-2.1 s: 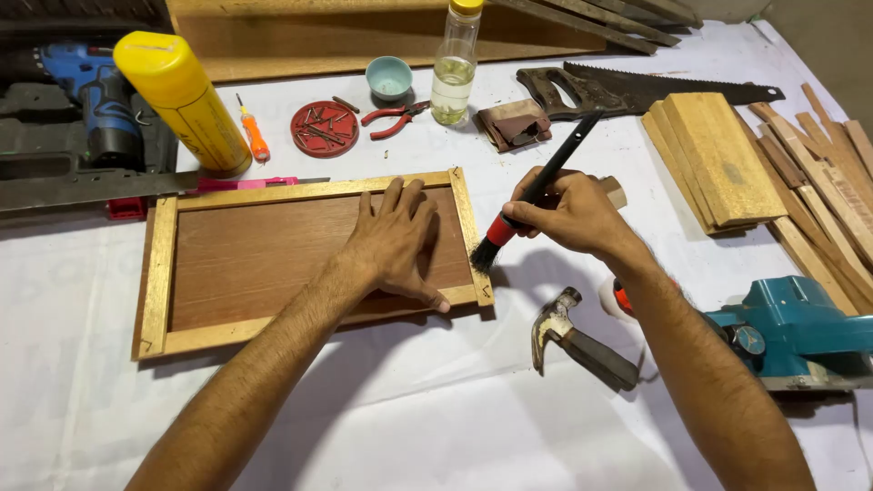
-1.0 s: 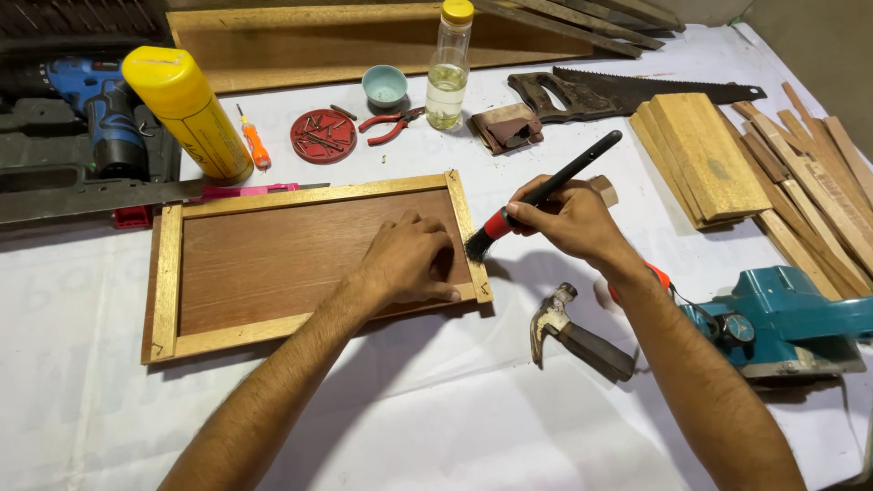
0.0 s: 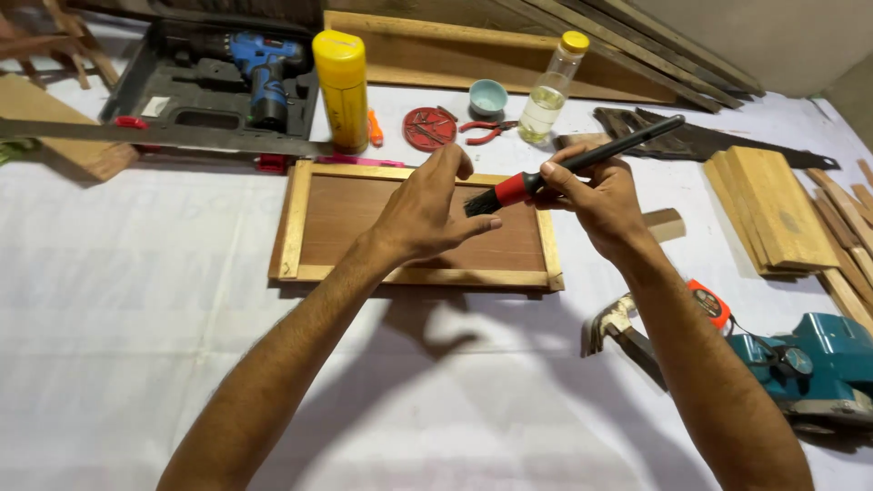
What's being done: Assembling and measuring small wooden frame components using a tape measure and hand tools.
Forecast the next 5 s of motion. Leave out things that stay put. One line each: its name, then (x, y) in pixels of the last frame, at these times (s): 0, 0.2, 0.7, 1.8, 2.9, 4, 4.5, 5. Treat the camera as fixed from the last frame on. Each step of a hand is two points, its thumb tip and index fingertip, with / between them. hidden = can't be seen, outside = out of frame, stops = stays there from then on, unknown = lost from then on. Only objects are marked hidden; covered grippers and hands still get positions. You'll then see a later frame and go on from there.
black brush with red collar: (573, 165) (459, 170) (236, 214) (231, 242) stops
left hand: (497, 225)/(464, 173) (406, 226)/(387, 197) (220, 244)/(211, 202) (271, 227)/(261, 194) (663, 250)/(675, 211) outside outside outside
right hand: (549, 168)/(550, 165) (437, 178)/(431, 182) (238, 211)/(249, 180) (300, 233)/(314, 188) (783, 277)/(804, 248) outside outside outside

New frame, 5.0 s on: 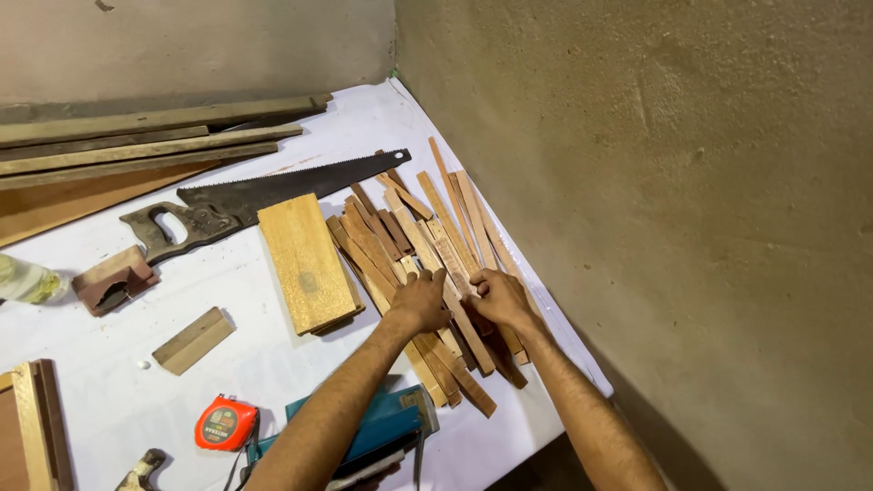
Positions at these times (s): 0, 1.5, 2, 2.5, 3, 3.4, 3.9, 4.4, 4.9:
thin wooden strip: hidden (458, 196) (411, 251) (275, 290) (126, 364) outside outside outside outside
left hand: (449, 319)/(439, 271) (478, 225)/(463, 218) (420, 251)/(423, 237) (141, 284)/(171, 274) (168, 400)/(97, 349) (95, 463)/(97, 413) outside outside outside
right hand: (466, 299)/(475, 283) (493, 255)/(476, 274) (473, 301)/(461, 299) (394, 304)/(379, 304) (247, 360)/(255, 361) (159, 438)/(174, 423) (32, 485)/(26, 452) outside outside

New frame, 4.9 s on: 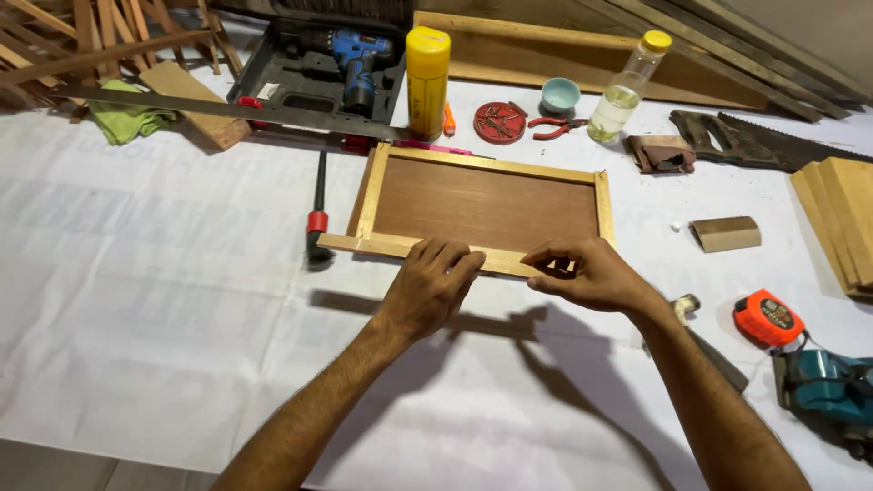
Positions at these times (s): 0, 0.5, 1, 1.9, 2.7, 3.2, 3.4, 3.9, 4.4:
thin wooden strip: (436, 255) (320, 284) (369, 212) (462, 83) (254, 79) (109, 174) (142, 198) (157, 219) (166, 218)
left hand: (473, 275)/(478, 259) (351, 302)/(342, 276) (401, 235)/(384, 207) (476, 93)/(447, 75) (237, 90)/(226, 66) (86, 183)/(86, 167) (114, 204)/(117, 184) (127, 220)/(132, 207) (135, 237)/(125, 199)
right hand: (531, 283)/(527, 264) (415, 306)/(411, 288) (478, 253)/(475, 233) (585, 116)/(580, 102) (378, 85)/(384, 80) (200, 192)/(205, 180) (228, 212)/(225, 199) (250, 228)/(244, 219) (205, 254)/(227, 219)

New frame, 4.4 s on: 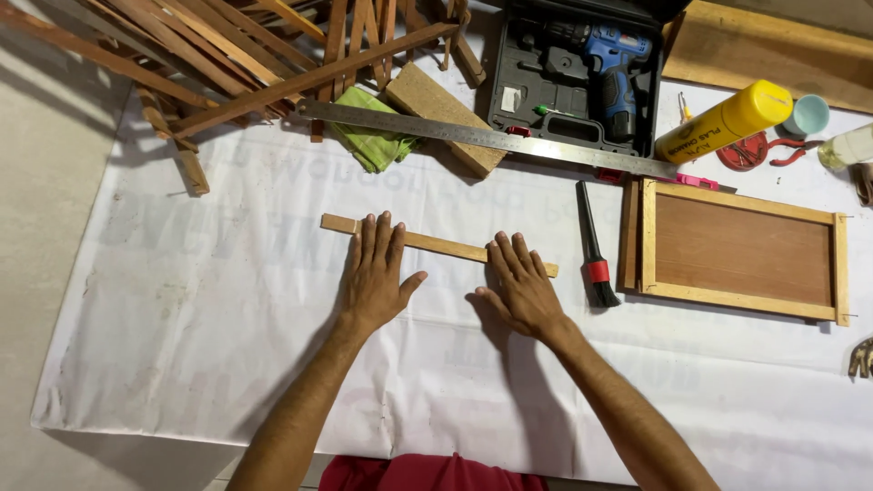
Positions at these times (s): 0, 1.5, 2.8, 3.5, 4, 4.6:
thin wooden strip: (439, 245) (497, 283) (508, 307) (500, 299) (517, 290) (517, 290)
left hand: (424, 272)/(400, 225) (471, 274)/(477, 260) (514, 275)/(508, 253) (514, 270)/(502, 248) (537, 260)/(517, 241) (769, 261)/(772, 241)
right hand: (481, 286)/(493, 245) (517, 303)/(513, 287) (525, 292)/(525, 275) (525, 278)/(521, 260) (566, 281)/(564, 249) (789, 295)/(797, 262)

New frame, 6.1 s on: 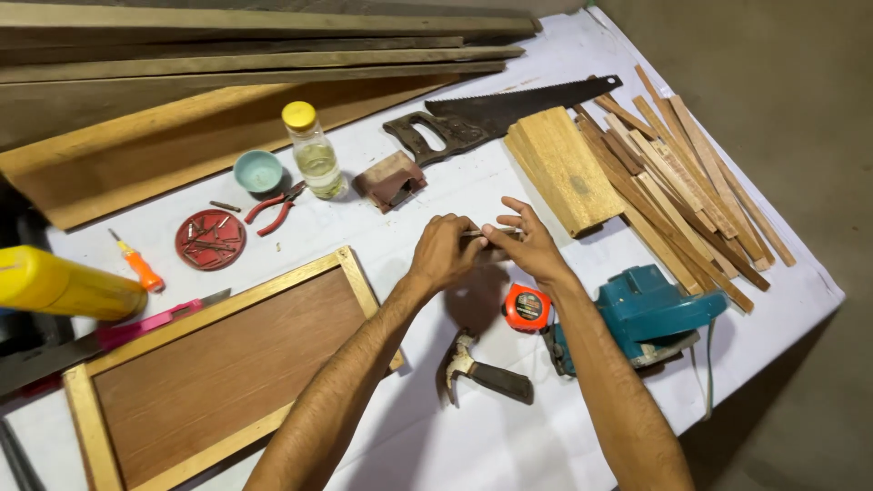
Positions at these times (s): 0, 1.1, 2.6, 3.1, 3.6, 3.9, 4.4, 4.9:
folded tan sandpaper: (483, 241) outside outside outside outside outside outside outside
left hand: (482, 243)/(472, 240) outside outside outside outside outside outside outside
right hand: (489, 230)/(502, 208) outside outside outside outside outside outside outside

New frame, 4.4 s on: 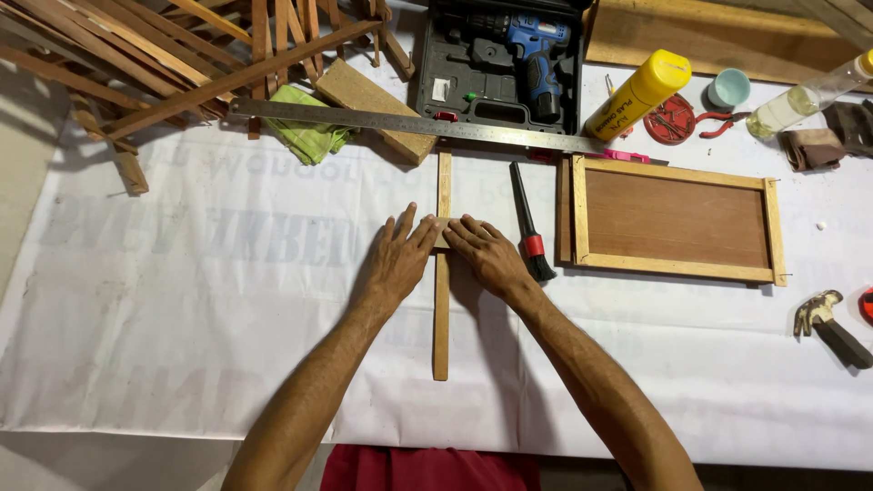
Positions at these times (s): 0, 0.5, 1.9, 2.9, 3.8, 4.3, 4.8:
folded tan sandpaper: (445, 233) (444, 244) (443, 247) (435, 248) (454, 188) (476, 226) (504, 281)
left hand: (416, 248)/(434, 223) (417, 257)/(438, 231) (414, 264)/(432, 235) (401, 267)/(422, 242) (425, 205)/(441, 182) (458, 207)/(451, 205) (480, 254)/(472, 243)
right hand: (466, 249)/(446, 228) (477, 265)/(448, 239) (474, 264)/(448, 241) (469, 266)/(441, 244) (490, 208)/(458, 183) (500, 219)/(490, 205) (529, 273)/(524, 257)

